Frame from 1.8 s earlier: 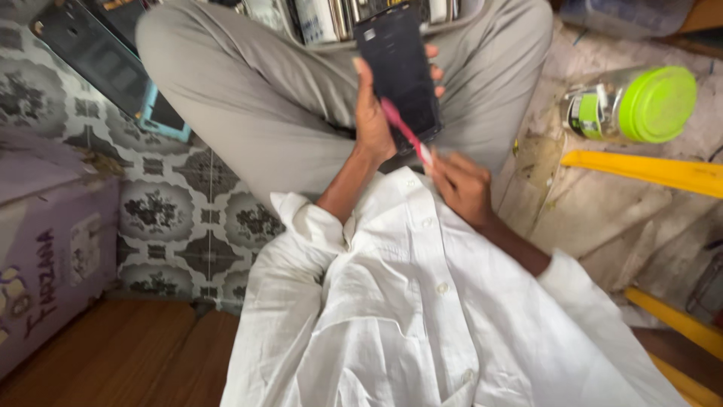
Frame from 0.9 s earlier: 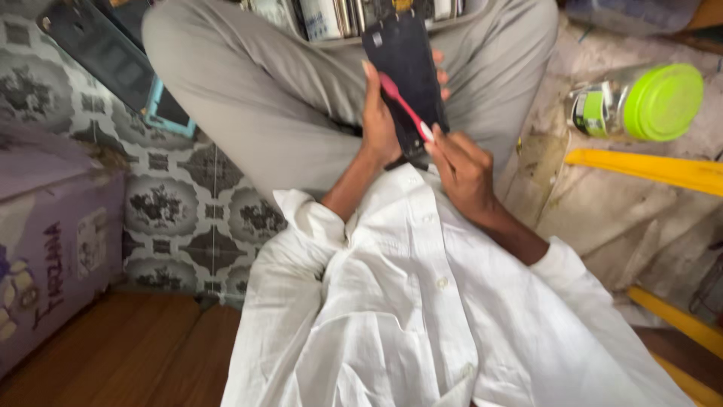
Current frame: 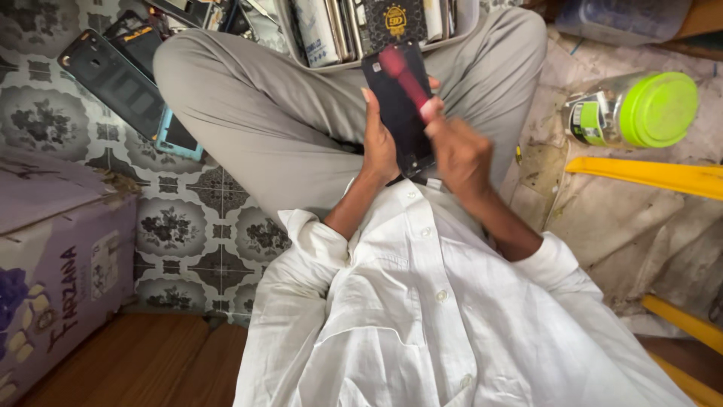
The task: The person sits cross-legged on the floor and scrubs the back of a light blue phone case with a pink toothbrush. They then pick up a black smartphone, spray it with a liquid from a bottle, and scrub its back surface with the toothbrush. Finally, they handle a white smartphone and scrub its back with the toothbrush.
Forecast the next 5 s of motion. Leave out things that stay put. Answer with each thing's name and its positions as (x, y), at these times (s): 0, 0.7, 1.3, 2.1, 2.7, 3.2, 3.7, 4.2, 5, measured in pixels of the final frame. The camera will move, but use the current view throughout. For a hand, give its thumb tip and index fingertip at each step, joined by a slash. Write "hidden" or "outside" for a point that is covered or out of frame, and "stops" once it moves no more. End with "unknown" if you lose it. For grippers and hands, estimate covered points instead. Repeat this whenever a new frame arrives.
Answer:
black smartphone: (402, 107) (383, 97) (386, 90) (399, 98) (409, 99) (406, 102) (399, 97) (397, 91) (395, 85)
pink toothbrush: (416, 90) (435, 130) (442, 153) (436, 106) (406, 102) (429, 83) (413, 144) (433, 155) (423, 161)
left hand: (360, 90)/(428, 79) (344, 86)/(409, 66) (344, 79)/(407, 58) (353, 85)/(418, 68) (365, 83)/(432, 74) (365, 88)/(417, 75) (358, 80)/(424, 70) (354, 76)/(419, 64) (354, 74)/(401, 51)
right hand: (430, 131)/(428, 104) (450, 159)/(449, 135) (459, 175)/(458, 153) (444, 147)/(442, 141) (433, 126)/(430, 120) (450, 110)/(448, 85) (445, 158)/(436, 150) (449, 173)/(445, 155) (451, 173)/(441, 159)

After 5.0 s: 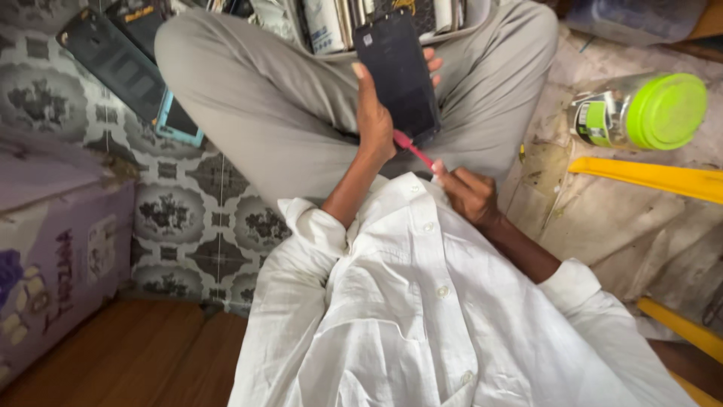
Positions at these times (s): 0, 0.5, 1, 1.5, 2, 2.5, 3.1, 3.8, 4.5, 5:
black smartphone: (398, 79) (384, 87) (387, 101) (382, 95) (398, 108) (403, 108) (399, 91) (385, 89) (408, 110) (401, 106)
pink toothbrush: (424, 157) (465, 130) (412, 149) (413, 139) (427, 102) (470, 84) (407, 170) (436, 119) (448, 90) (436, 85)
left hand: (356, 67)/(405, 44) (373, 68)/(365, 37) (394, 90)/(419, 65) (355, 73)/(401, 44) (373, 86)/(433, 77) (380, 81)/(438, 83) (372, 69)/(429, 51) (374, 72)/(392, 42) (362, 72)/(428, 75) (353, 75)/(409, 54)
right hand: (451, 170)/(442, 156) (468, 159)/(475, 137) (431, 167)/(428, 147) (435, 162)/(425, 157) (444, 127)/(440, 108) (481, 114)/(486, 87) (443, 173)/(434, 165) (459, 142)/(457, 123) (458, 122)/(455, 116) (446, 127)/(444, 107)

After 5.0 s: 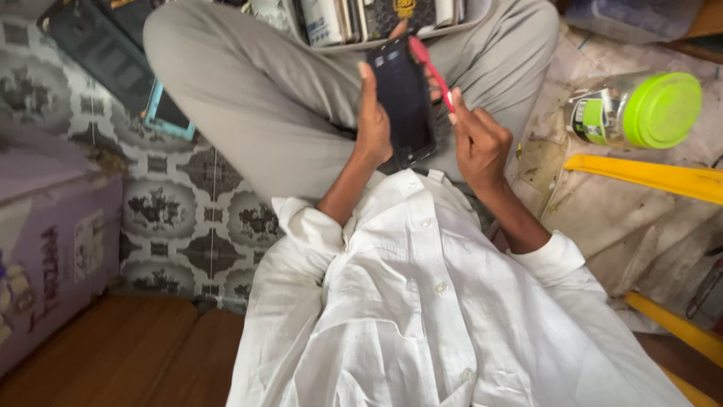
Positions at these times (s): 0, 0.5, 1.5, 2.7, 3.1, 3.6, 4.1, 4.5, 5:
black smartphone: (402, 101) (383, 84) (404, 100) (408, 105) (401, 94) (357, 70) (387, 84) (406, 94) (407, 98)
pink toothbrush: (438, 80) (421, 124) (402, 105) (425, 72) (407, 101) (427, 141) (422, 60) (423, 93) (417, 99)
left hand: (354, 69)/(411, 48) (322, 67)/(360, 20) (349, 76)/(398, 36) (365, 63)/(427, 42) (345, 59)/(394, 12) (297, 53)/outside (330, 59)/(370, 11) (355, 65)/(397, 23) (360, 70)/(399, 34)
right hand: (447, 123)/(446, 102) (440, 152)/(437, 130) (426, 135)/(419, 112) (470, 88)/(449, 70) (430, 133)/(422, 110) (452, 162)/(444, 140) (448, 101)/(441, 70) (445, 126)/(440, 100) (444, 129)/(439, 101)

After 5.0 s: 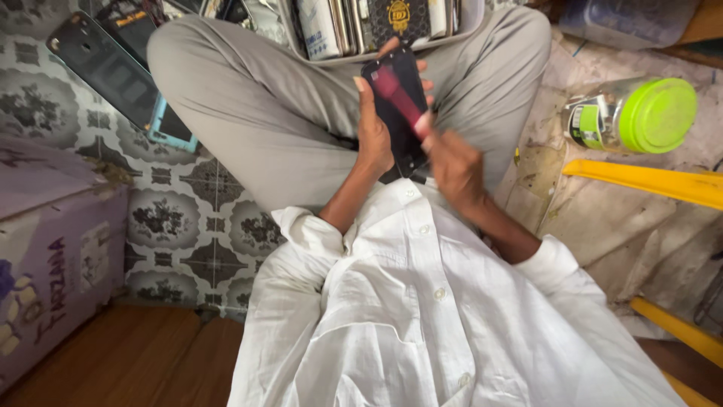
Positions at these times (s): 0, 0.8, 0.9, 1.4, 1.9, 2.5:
black smartphone: (400, 110) (379, 107) (383, 102) (372, 93) (364, 97) (110, 75)
pink toothbrush: (410, 111) (413, 141) (424, 130) (402, 157) (399, 154) (444, 111)
left hand: (353, 84)/(391, 49) (328, 79)/(365, 38) (328, 79)/(363, 38) (310, 74)/(343, 28) (309, 72)/(343, 32) (40, 65)/(24, 48)
right hand: (437, 139)/(431, 112) (438, 166)/(430, 141) (443, 162)/(436, 137) (443, 172)/(427, 157) (430, 173)/(418, 153) (448, 139)/(452, 117)

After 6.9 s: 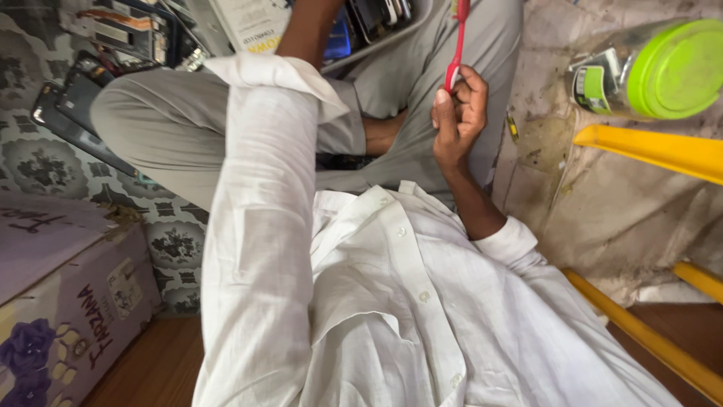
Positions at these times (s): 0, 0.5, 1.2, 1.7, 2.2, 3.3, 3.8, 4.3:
pink toothbrush: (458, 54) (456, 53) (448, 46) (405, 68) (364, 101) (300, 85) (314, 82) (370, 92)
white smartphone with patchy black surface: hidden hidden (371, 78) (364, 143) (313, 127) (303, 121) (314, 123) (359, 122)
right hand: (442, 93)/(459, 69) (442, 93)/(460, 68) (417, 84)/(429, 55) (407, 100)/(401, 78) (381, 134)/(373, 111) unknown

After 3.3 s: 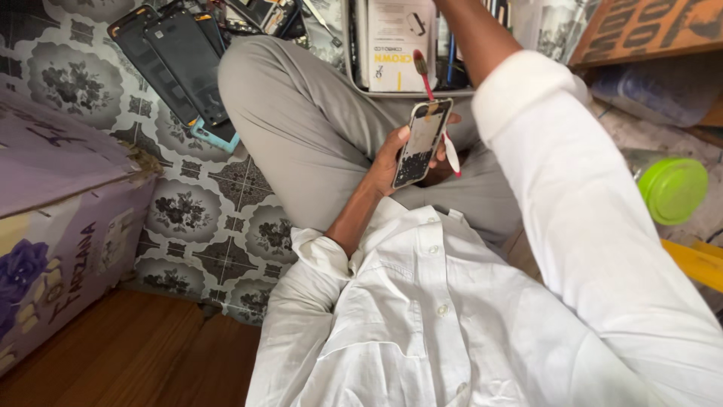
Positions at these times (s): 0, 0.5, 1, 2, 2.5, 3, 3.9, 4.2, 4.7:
pink toothbrush: (436, 113) (440, 114) (488, 142) (585, 231) (587, 246) (581, 256) (575, 263) stops
white smartphone with patchy black surface: (423, 142) (422, 147) (466, 162) (559, 230) (561, 243) (559, 249) stops
clear spray bottle: hidden hidden (553, 88) (621, 257) (625, 276) (616, 284) (616, 299) stops
left hand: (405, 128)/(452, 122) (409, 127)/(449, 130) (464, 141)/(498, 153) (583, 216)/(585, 238) (589, 232)/(581, 258) (592, 244)/(579, 270) (591, 252)/(574, 276) stops

